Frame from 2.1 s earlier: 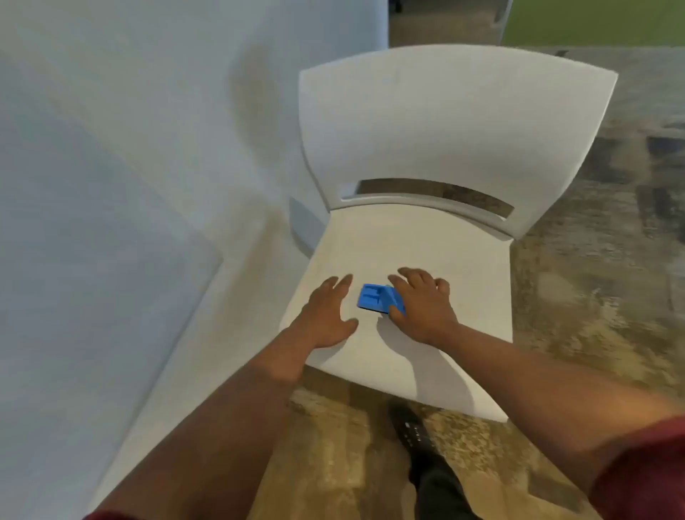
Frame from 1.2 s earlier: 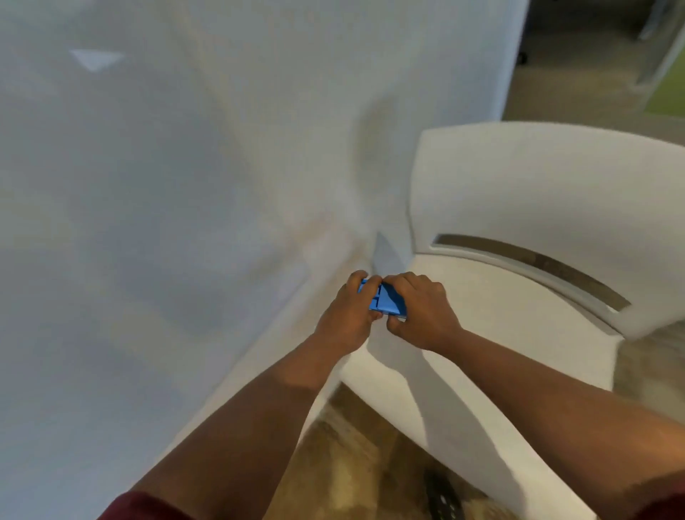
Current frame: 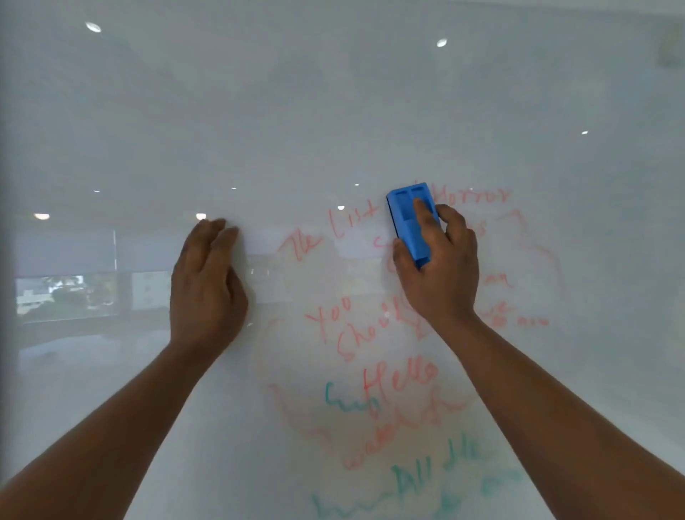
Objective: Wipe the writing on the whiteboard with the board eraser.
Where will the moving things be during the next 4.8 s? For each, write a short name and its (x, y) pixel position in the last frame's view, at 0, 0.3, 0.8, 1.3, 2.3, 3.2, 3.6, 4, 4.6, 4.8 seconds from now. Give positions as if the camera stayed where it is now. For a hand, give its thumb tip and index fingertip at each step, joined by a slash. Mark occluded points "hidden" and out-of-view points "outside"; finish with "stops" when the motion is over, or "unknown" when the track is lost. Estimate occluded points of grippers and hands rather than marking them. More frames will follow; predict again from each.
blue board eraser: (416, 225) (351, 254) (371, 215) (320, 228) (363, 270) (317, 308) (332, 333) (350, 380) (275, 421) (377, 438)
left hand: (215, 270)/(227, 234) (215, 271)/(227, 244) (216, 274)/(226, 247) (215, 277)/(226, 247) (211, 295)/(228, 255) (200, 343)/(218, 299) (203, 353)/(223, 308) (207, 373)/(228, 329) (205, 379)/(222, 337) (203, 382)/(222, 338)
right hand: (396, 241)/(417, 202) (344, 269)/(351, 230) (348, 233)/(352, 203) (307, 245)/(312, 213) (346, 278)/(353, 250) (289, 326)/(293, 299) (309, 348)/(311, 320) (330, 384)/(336, 359) (282, 448)/(275, 420) (364, 435)/(375, 406)

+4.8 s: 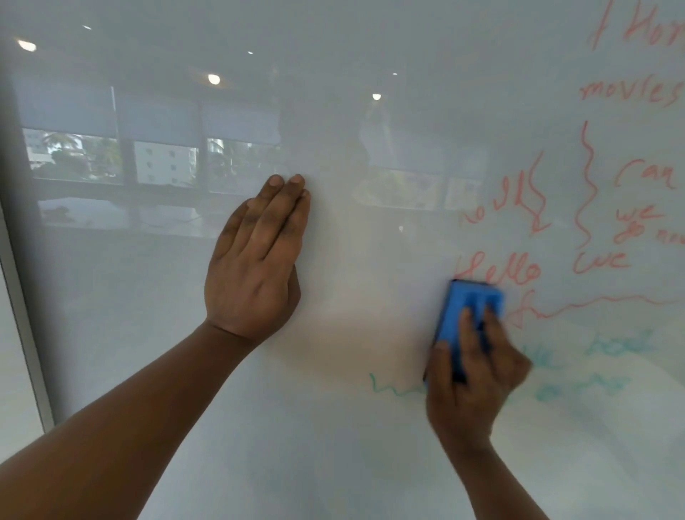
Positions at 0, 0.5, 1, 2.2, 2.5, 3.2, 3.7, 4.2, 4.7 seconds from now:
blue board eraser: (466, 331) (461, 348) (459, 328) (457, 232) (540, 193) (628, 95) (590, 40) (659, 46) outside
left hand: (267, 236)/(293, 186) (269, 239)/(293, 189) (279, 247)/(306, 192) (393, 172)/(419, 112) (391, 179)/(429, 109) (442, 113)/(455, 28) (483, 80)/(493, 5) (483, 82)/(492, 16) (476, 83)/(490, 40)
right hand: (443, 327)/(465, 299) (440, 353)/(476, 324) (429, 351)/(460, 322) (444, 265)/(456, 235) (503, 210)/(533, 178) (590, 117)/(621, 79) (572, 74)/(595, 36) (655, 67)/(682, 30) (677, 70)/outside

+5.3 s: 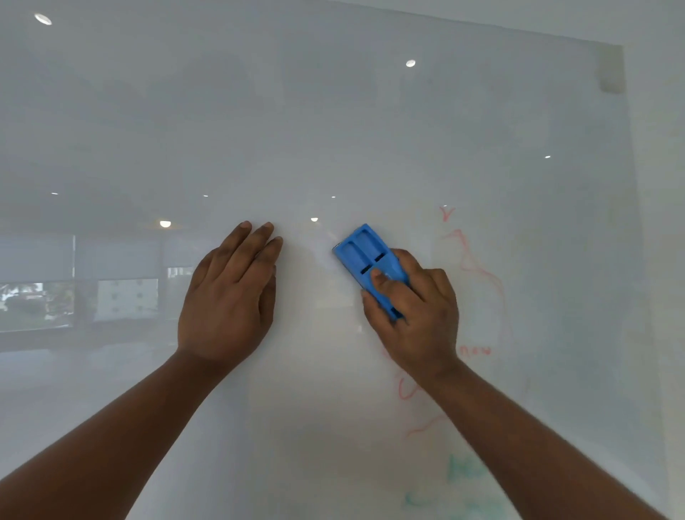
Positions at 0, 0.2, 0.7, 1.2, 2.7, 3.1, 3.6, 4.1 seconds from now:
blue board eraser: (374, 269) (432, 232) (474, 210) (446, 221) (409, 286) (402, 311) (454, 313) (434, 335)
left hand: (261, 270)/(269, 240) (261, 269)/(269, 240) (262, 276)/(286, 242) (302, 271)/(321, 236) (293, 286)/(311, 253) (294, 291)/(311, 255) (295, 296)/(313, 260) (301, 304)/(326, 269)
right hand: (371, 285)/(378, 272) (426, 248)/(435, 231) (452, 231)/(465, 218) (434, 237)/(446, 223) (408, 300)/(418, 287) (409, 319)/(420, 308) (435, 326)/(451, 313) (405, 354)/(421, 343)

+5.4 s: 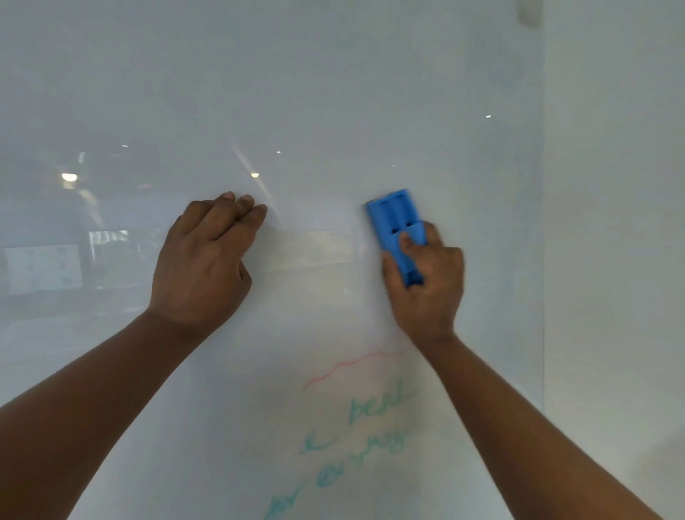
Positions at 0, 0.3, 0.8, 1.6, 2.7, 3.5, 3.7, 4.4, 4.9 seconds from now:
blue board eraser: (399, 236) (358, 267) (407, 307) (304, 384) (277, 442) (327, 445) (283, 482) (306, 464) (360, 439)
left hand: (209, 245)/(248, 205) (217, 249)/(246, 209) (233, 283)/(256, 249) (232, 287)/(257, 254) (202, 354)/(234, 321) (214, 358)/(241, 330) (215, 363)/(247, 340) (217, 379)/(259, 353) (215, 379)/(259, 354)
right hand: (387, 250)/(400, 237) (367, 283)/(375, 269) (393, 322)/(406, 307) (295, 407)/(308, 384) (276, 456)/(298, 427) (288, 457)/(334, 434) (275, 486)/(319, 456) (278, 474)/(330, 449) (356, 433)/(394, 408)

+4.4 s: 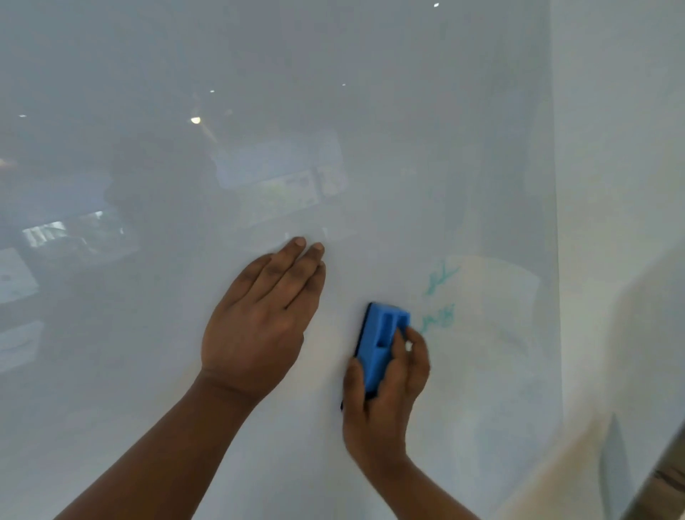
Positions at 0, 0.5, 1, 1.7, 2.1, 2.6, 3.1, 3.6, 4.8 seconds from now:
blue board eraser: (378, 350) (420, 317) (448, 304) (442, 287) (447, 272) (393, 319) (296, 120) outside (212, 71)
left hand: (284, 282)/(311, 256) (281, 284)/(311, 257) (277, 290)/(312, 253) (279, 287)/(310, 255) (280, 289)/(309, 257) (271, 299)/(304, 244) (269, 264)/(281, 221) (60, 139)/outside outside
right hand: (356, 363)/(395, 332) (416, 313)/(446, 283) (438, 300)/(471, 276) (437, 291)/(465, 267) (435, 273)/(463, 244) (380, 344)/(393, 298) (293, 144)/(299, 92) (61, 24)/outside (211, 118)/(229, 56)

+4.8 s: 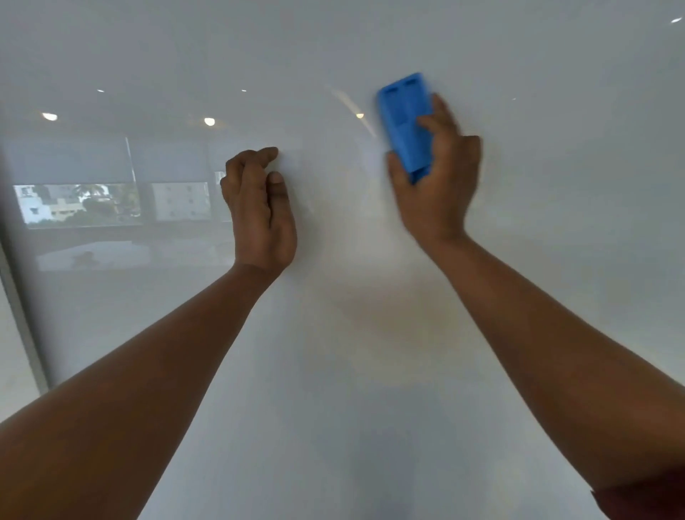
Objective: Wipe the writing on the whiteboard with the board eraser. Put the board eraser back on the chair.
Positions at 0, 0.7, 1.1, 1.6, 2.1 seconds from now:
blue board eraser: (409, 127) (366, 294) (645, 385) outside outside
left hand: (266, 181)/(274, 154) (357, 312)/(362, 264) (635, 407)/(643, 352) outside outside
right hand: (396, 155)/(424, 119) (368, 315)/(382, 271) (663, 416)/(676, 369) outside outside

